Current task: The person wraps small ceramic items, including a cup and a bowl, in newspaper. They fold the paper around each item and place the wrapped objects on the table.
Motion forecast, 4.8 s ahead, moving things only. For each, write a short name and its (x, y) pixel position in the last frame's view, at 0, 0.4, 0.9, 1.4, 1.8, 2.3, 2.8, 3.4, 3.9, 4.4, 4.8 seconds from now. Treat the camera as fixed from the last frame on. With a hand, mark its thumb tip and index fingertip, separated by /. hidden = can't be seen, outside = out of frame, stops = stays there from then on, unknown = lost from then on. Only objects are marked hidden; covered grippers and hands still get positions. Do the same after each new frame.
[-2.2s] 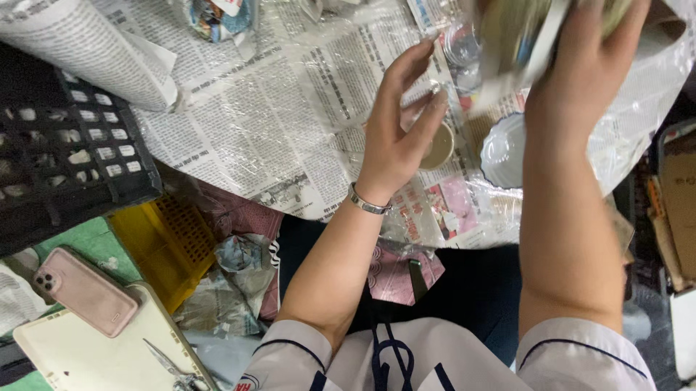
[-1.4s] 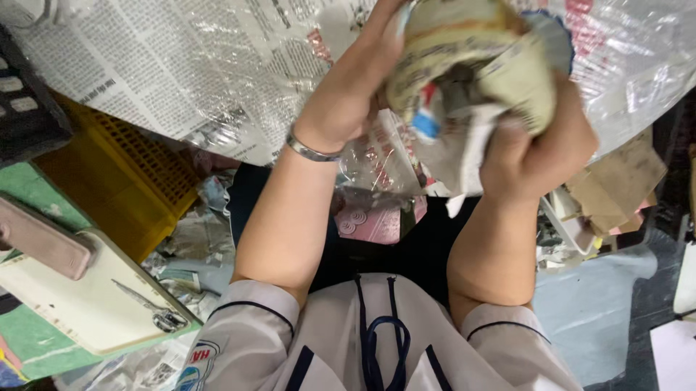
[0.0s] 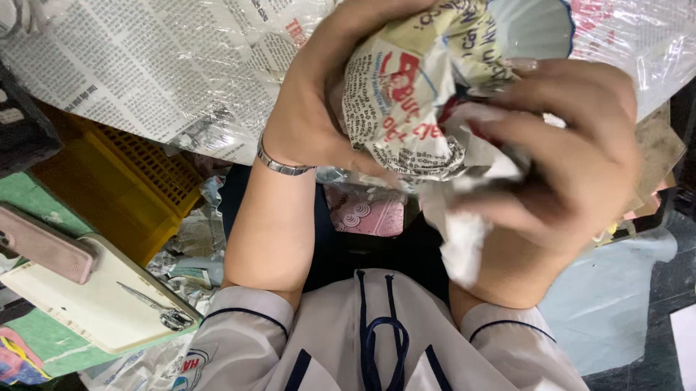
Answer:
crumpled newspaper wrapping sheet: (426, 109) (424, 95) (417, 83) (434, 71) (430, 100) (430, 95) (426, 96) (439, 110) (425, 296) outside outside
left hand: (393, 179)/(385, 14) (367, 121)/(389, 0) (390, 131)/outside (410, 128)/outside (425, 133)/(441, 29) (425, 128)/(448, 35) (427, 138)/(439, 25) (421, 153)/(450, 56) (408, 315)/(434, 294) outside outside
right hand: (494, 164)/(505, 128) (476, 169)/(483, 135) (530, 123)/(502, 107) (588, 115)/(591, 72) (460, 117)/(467, 78) (442, 90)/(466, 51) (475, 105)/(486, 70) (457, 100)/(474, 61) (440, 280)/(453, 251) outside outside

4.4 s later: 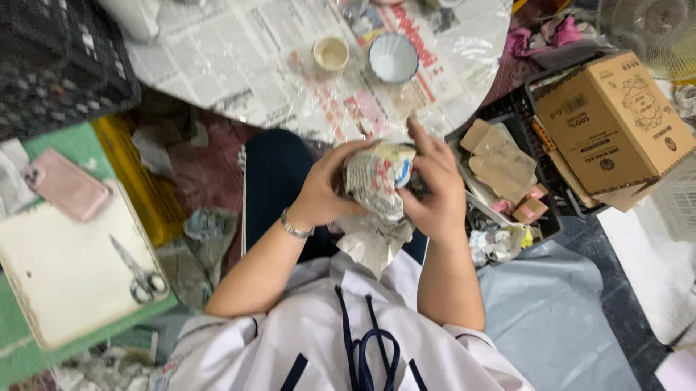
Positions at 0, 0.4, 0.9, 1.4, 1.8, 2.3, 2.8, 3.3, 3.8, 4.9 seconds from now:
crumpled newspaper wrapping sheet: (378, 187) (382, 205) (401, 206) (360, 155) (360, 42) (342, 13) (328, 15) (321, 10) (293, 24) (307, 22)
white ceramic cup with blue pattern: hidden hidden hidden hidden hidden hidden (337, 31) (332, 26) (362, 12) (379, 40)
left hand: (374, 212)/(367, 142) (377, 232)/(359, 156) (332, 188)/(364, 178) (310, 143)/(345, 138) (322, 39)/(336, 42) (298, 33)/(325, 36) (300, 23)/(312, 19) (290, 8)/(299, 15) (244, 2)/(253, 3) outside/(267, 2)
right hand: (392, 186)/(403, 157) (407, 200)/(417, 181) (455, 170)/(457, 155) (365, 191)/(369, 168) (344, 82)/(347, 68) (346, 45)/(352, 38) (343, 15)/(356, 1) (324, 37)/(332, 27) (351, 39)/(363, 28) (371, 55)/(382, 36)

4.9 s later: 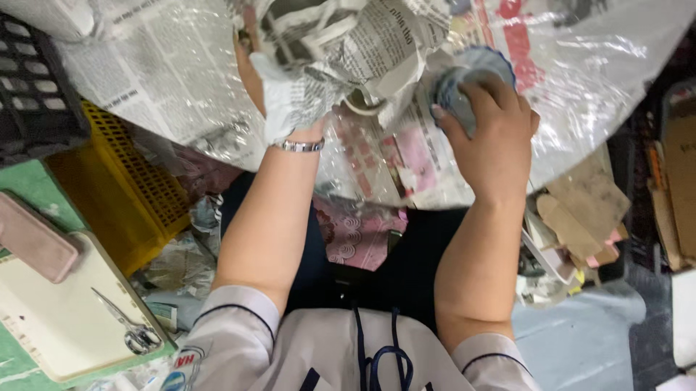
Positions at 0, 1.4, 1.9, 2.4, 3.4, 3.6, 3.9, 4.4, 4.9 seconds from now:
crumpled newspaper wrapping sheet: (348, 54) (427, 343) (458, 296) (431, 297) (398, 318) (398, 324) (406, 325) (417, 318) (403, 309)
left hand: (267, 17)/(283, 8) (397, 325)/(434, 306) (351, 383)/(367, 350) (408, 334)/(438, 303) (389, 320)/(431, 316) (412, 300)/(432, 315) (423, 304)/(443, 300) (396, 329)/(434, 307) (388, 331)/(422, 301)
right hand: (441, 119)/(467, 91) (477, 341)/(474, 328) (495, 308)/(508, 303) (456, 282)/(461, 272) (415, 346)/(410, 312) (409, 345)/(405, 314) (414, 335)/(420, 308) (454, 323)/(474, 303) (436, 297)/(470, 272)

